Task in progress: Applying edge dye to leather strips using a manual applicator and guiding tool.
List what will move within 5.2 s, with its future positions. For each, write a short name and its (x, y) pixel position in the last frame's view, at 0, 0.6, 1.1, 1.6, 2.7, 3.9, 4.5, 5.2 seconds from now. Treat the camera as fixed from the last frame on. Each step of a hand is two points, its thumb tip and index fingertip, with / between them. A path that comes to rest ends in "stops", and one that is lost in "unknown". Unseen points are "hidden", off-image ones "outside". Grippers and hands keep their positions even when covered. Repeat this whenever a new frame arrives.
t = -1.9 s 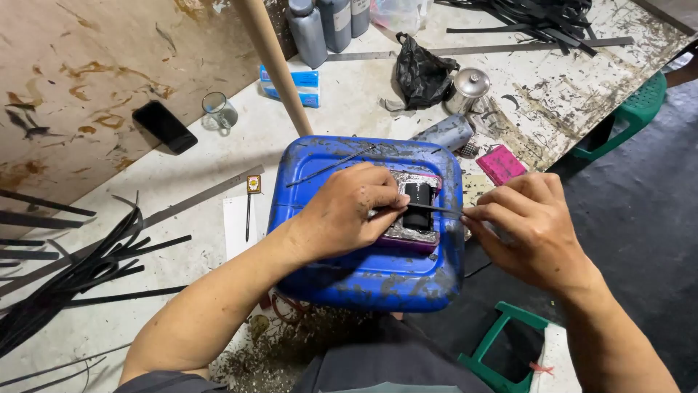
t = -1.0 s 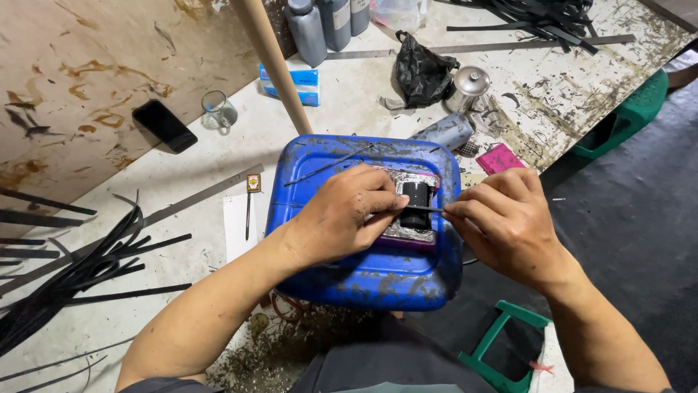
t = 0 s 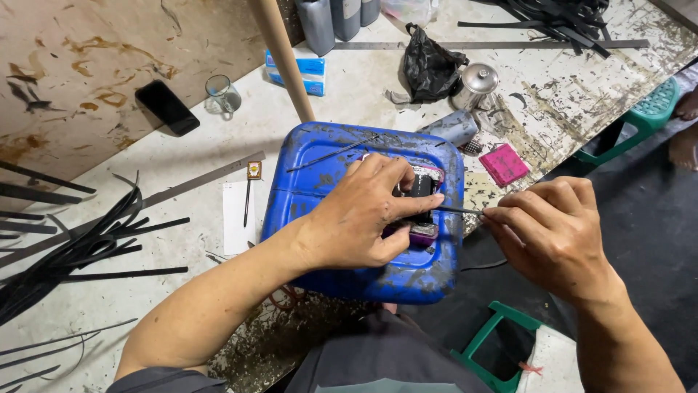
black leather strip: (464, 211) (469, 212) (478, 210) (479, 208) (459, 202) (501, 286) (504, 379) outside
left hand: (404, 229)/(445, 200) (411, 204)/(415, 218) (415, 206)/(415, 213) (421, 205)/(419, 208) (420, 209)/(417, 206) (484, 327)/(471, 306) outside outside
right hand: (480, 213)/(493, 216) (492, 213)/(498, 217) (506, 204)/(519, 217) (502, 196)/(533, 218) (477, 196)/(504, 229) (520, 305)/(542, 321) (527, 389)/(536, 392) outside

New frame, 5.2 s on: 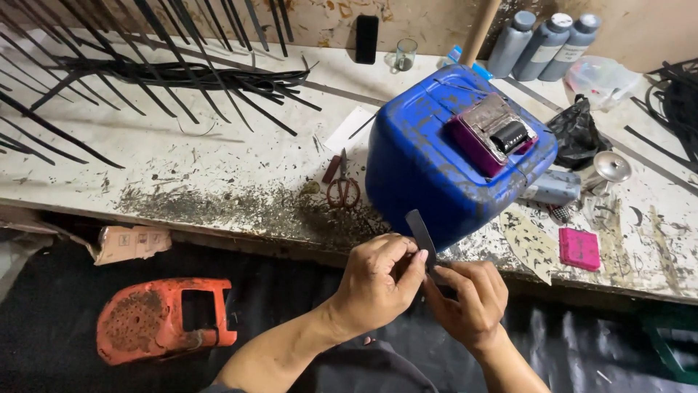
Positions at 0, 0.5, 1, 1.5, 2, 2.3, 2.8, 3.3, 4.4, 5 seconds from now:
black leather strip: (426, 247) (393, 232) (319, 239) (257, 263) (235, 303) (226, 314) (231, 330) (232, 334) (230, 339) (241, 350)
left hand: (422, 251)/(413, 260) (387, 238)/(378, 252) (339, 244)/(324, 271) (281, 271)/(279, 291) (240, 316)/(238, 326) (229, 318)/(237, 334) (228, 336)/(240, 356) (240, 335)/(249, 340) (230, 342)/(241, 355) (237, 357)/(248, 371)
right hand: (425, 274)/(439, 272) (390, 255)/(405, 258) (351, 247)/(362, 262) (330, 281)/(303, 296) (299, 294)/(307, 312) (295, 301)/(304, 316) (289, 316)/(295, 328) (274, 324)/(278, 334) (259, 333)/(265, 342) (277, 337)/(282, 347)

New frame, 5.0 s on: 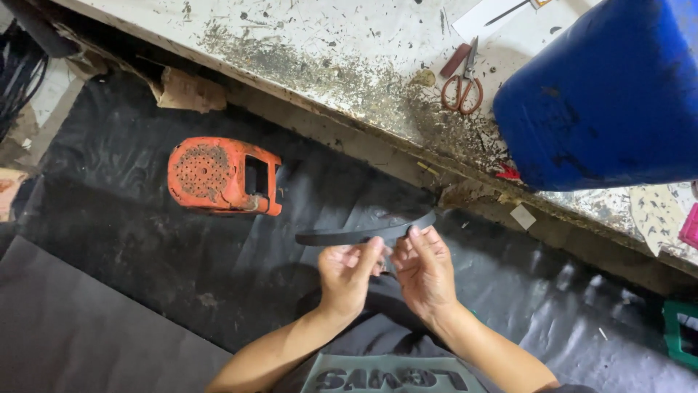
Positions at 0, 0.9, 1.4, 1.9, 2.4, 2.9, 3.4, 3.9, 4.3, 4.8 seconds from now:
black leather strip: (376, 234) (425, 273) (428, 273) (411, 261) (412, 263) (404, 256) (409, 256) (410, 251) (412, 240) (413, 243)
left hand: (379, 240)/(385, 256) (413, 280)/(420, 295) (426, 282)/(433, 299) (388, 267)/(395, 290) (393, 269)/(402, 288) (366, 264)/(374, 283) (377, 263)/(384, 280) (364, 259)/(369, 277) (358, 246)/(365, 257) (413, 285)/(398, 279)
right hand: (414, 231)/(415, 242) (475, 271)/(474, 282) (459, 277)/(451, 273) (465, 258)/(464, 274) (432, 269)/(423, 263) (444, 258)/(442, 267) (425, 264)/(420, 272) (454, 254)/(451, 266) (455, 246)/(452, 259) (419, 237)/(428, 256)

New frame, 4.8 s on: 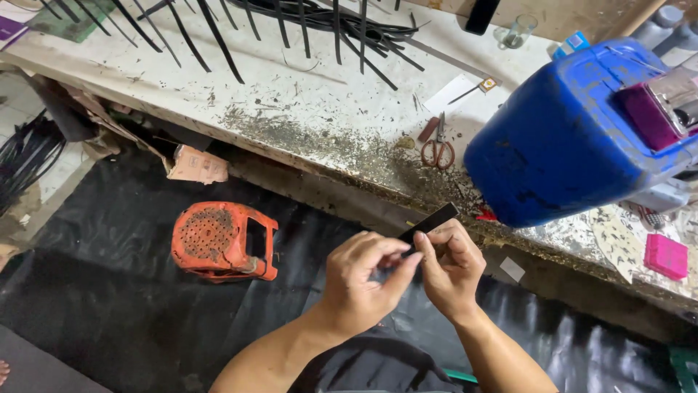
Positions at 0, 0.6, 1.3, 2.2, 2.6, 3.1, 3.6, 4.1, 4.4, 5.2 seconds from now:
black leather strip: (414, 233) (428, 218) (429, 213) (398, 210) (379, 205) (354, 201) (347, 201) (365, 213) (388, 227) (457, 255)
left hand: (419, 256)/(407, 253) (440, 219)/(424, 227) (435, 216)/(424, 221) (395, 209)/(388, 210) (375, 203)/(370, 206) (349, 200)/(343, 202) (343, 200)/(337, 205) (363, 213)/(356, 220) (388, 232)/(379, 239) (471, 262)/(462, 271)
right hand: (418, 234)/(427, 250) (413, 236)/(422, 248) (413, 231)/(426, 248) (390, 223)/(401, 241) (377, 216)/(385, 236) (352, 213)/(365, 230) (347, 216)/(360, 228) (365, 230)/(377, 244) (384, 246)/(396, 261) (441, 278)/(460, 292)

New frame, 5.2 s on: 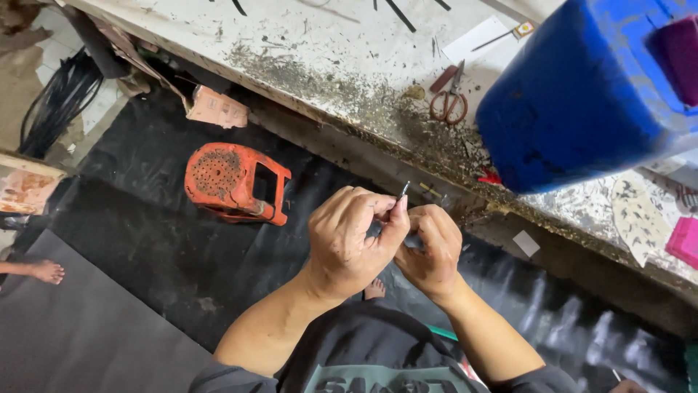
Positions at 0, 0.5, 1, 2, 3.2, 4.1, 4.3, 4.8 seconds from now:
black leather strip: (401, 195) (417, 220) (414, 281) outside outside outside outside hidden
left hand: (401, 199)/(391, 208) (417, 230)/(408, 238) (410, 306)/(403, 312) outside outside unknown
right hand: (390, 221)/(409, 237) (403, 241)/(420, 260) (401, 291)/(413, 312) outside outside outside outside outside

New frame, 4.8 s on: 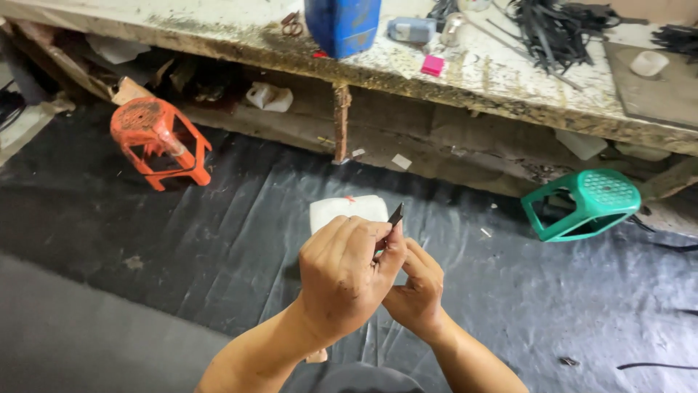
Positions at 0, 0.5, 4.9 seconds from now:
black leather strip: (395, 217) (550, 268) outside
left hand: (396, 224)/(386, 239) (578, 300)/(551, 310) unknown
right hand: (379, 257)/(379, 258) (491, 301)/(497, 296) unknown

